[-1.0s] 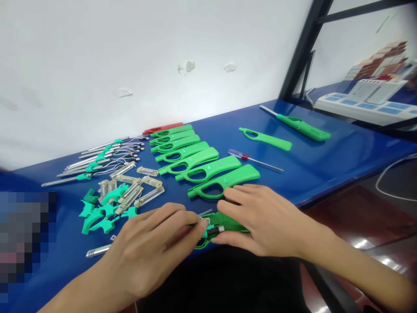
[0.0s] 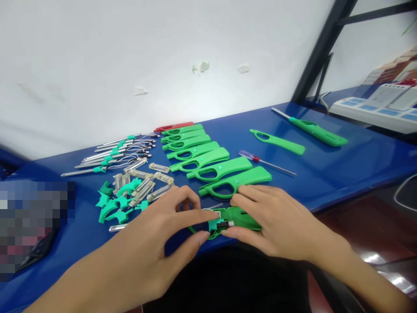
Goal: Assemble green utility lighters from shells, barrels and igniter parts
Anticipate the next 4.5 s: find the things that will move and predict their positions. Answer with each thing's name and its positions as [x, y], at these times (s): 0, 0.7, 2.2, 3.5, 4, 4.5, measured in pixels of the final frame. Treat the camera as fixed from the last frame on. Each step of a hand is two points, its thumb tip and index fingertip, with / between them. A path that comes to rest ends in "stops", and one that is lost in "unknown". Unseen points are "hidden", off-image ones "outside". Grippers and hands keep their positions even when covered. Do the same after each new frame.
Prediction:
left hand: [201, 225]/[226, 214] [197, 227]/[218, 220] [200, 227]/[218, 216] [207, 227]/[216, 208] [206, 225]/[215, 211] [204, 227]/[216, 212]
right hand: [223, 231]/[236, 217] [226, 228]/[236, 217] [223, 219]/[237, 216] [227, 223]/[226, 223] [227, 223]/[226, 224] [225, 226]/[225, 226]

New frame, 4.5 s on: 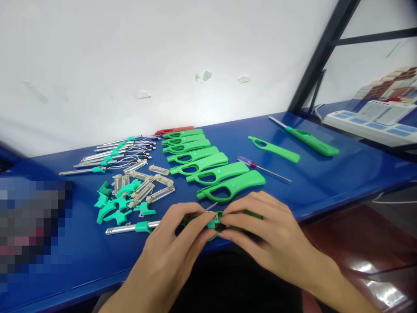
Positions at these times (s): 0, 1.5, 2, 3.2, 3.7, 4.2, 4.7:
partly assembled green lighter with metal barrel: [215, 223] [216, 228] [217, 230] stops
left hand: [203, 230]/[215, 215] [200, 236]/[217, 227] [187, 231]/[216, 228] [183, 228]/[213, 230] [180, 229]/[214, 230] [181, 230]/[213, 233] [185, 235]/[213, 233]
right hand: [223, 229]/[223, 229] [221, 230]/[224, 232] [221, 234]/[226, 234] [223, 229]/[225, 230] [225, 228]/[226, 232] [223, 236]/[228, 239] [222, 240]/[227, 240]

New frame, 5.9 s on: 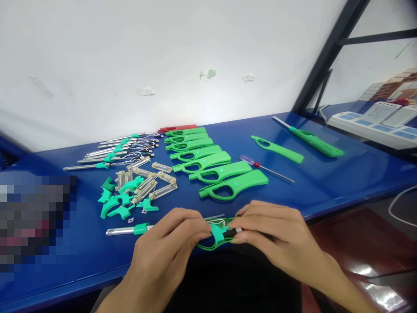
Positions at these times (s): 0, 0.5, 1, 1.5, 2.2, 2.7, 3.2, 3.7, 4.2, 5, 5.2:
left hand: [192, 226]/[210, 235] [196, 229]/[215, 226] [191, 238]/[214, 228] [192, 237]/[217, 231] [187, 229]/[215, 225] [184, 234]/[214, 227] [197, 239]/[216, 228] [201, 240]/[217, 233] [199, 240]/[216, 236] [201, 241]/[217, 237] [191, 239]/[216, 240]
right hand: [233, 232]/[228, 233] [229, 233]/[231, 238] [227, 233]/[231, 242] [229, 236]/[227, 239] [231, 235]/[227, 233] [235, 234]/[227, 235] [233, 235]/[226, 236] [232, 234]/[225, 232] [241, 247]/[232, 240] [236, 249]/[238, 249] [234, 251]/[240, 254]

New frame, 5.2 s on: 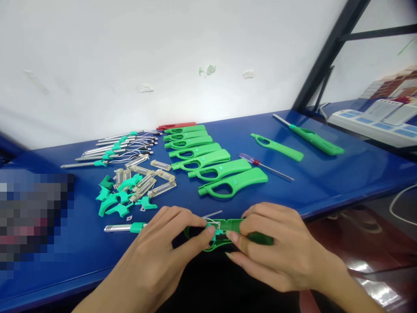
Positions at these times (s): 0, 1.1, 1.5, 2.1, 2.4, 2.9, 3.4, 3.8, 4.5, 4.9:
partly assembled green lighter with metal barrel: [220, 233] [220, 229] [223, 225] stops
left hand: [190, 236]/[215, 237] [210, 232]/[211, 240] [208, 234]/[217, 234] [208, 228]/[214, 224] [210, 227]/[214, 224] [217, 233]/[212, 231] [214, 237]/[212, 233] [213, 231]/[213, 232] stops
right hand: [233, 248]/[239, 252] [234, 236]/[227, 219] [234, 232]/[229, 219] [218, 236]/[231, 227] [218, 240]/[236, 231] [218, 239]/[234, 230] [218, 239]/[234, 229] [226, 233]/[233, 227] stops

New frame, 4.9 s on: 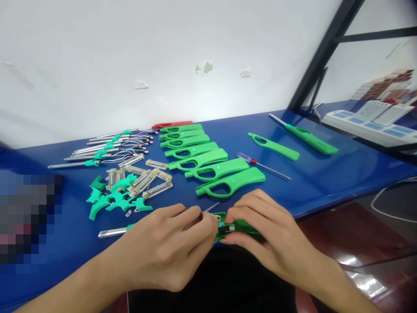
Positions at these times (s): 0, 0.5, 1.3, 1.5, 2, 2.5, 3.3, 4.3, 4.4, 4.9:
left hand: [210, 235]/[210, 236] [208, 235]/[212, 234] [217, 233]/[211, 238] [214, 237]/[214, 236] [180, 229]/[201, 216] [176, 228]/[191, 220] [194, 226]/[210, 214] [196, 225]/[210, 219] stops
right hand: [224, 236]/[229, 227] [231, 234]/[230, 222] [235, 229]/[227, 216] [235, 230]/[227, 214] [235, 230]/[228, 212] [235, 229]/[229, 214] [236, 231]/[225, 211] [222, 234]/[212, 221] [222, 234]/[213, 221] [222, 233]/[216, 219]

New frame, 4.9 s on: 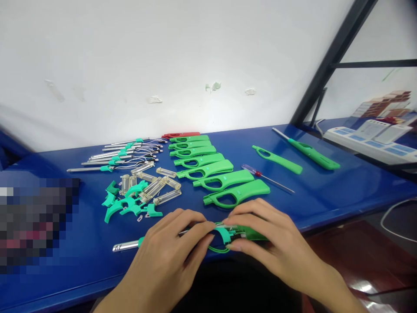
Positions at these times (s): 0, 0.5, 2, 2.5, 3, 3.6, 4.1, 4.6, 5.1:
partly assembled green lighter with metal barrel: [224, 234] [224, 234] [222, 236] [218, 231] [227, 233] [232, 232] [227, 235] [219, 234] [219, 235]
left hand: [207, 231]/[218, 229] [207, 233]/[219, 230] [184, 233]/[196, 230] [183, 234]/[197, 222] [218, 228]/[224, 230] [224, 229]/[224, 229] [202, 235]/[221, 227] [166, 234]/[181, 228] [155, 197]/[158, 197]
right hand: [230, 241]/[224, 227] [234, 236]/[225, 229] [233, 247]/[223, 221] [236, 238]/[228, 219] [242, 239]/[231, 223] [240, 238]/[228, 218] [239, 239]/[230, 217] [240, 241]/[235, 217] [255, 217]/[246, 214]

